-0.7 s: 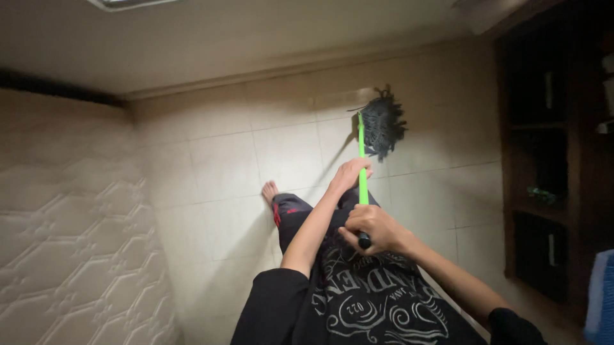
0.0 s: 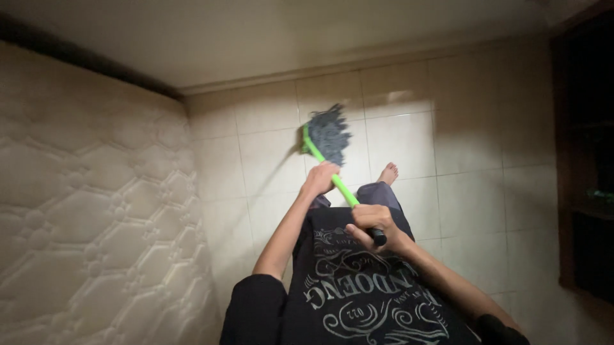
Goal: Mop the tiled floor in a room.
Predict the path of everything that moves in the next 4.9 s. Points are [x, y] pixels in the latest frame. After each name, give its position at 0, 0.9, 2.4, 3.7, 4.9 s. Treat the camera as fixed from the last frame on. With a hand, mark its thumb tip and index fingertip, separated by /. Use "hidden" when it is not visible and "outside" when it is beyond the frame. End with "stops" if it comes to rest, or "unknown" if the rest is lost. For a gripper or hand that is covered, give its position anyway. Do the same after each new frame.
green-handled mop with dark gray head: [319, 156] [389, 124] [336, 106] [428, 105] [261, 153]
left hand: [340, 177]/[336, 177] [405, 153]/[402, 156] [352, 138]/[351, 138] [429, 137]/[424, 135] [294, 176]/[294, 174]
right hand: [349, 225]/[369, 231] [450, 194]/[476, 202] [414, 160]/[433, 163] [444, 167]/[464, 171] [329, 219]/[349, 221]

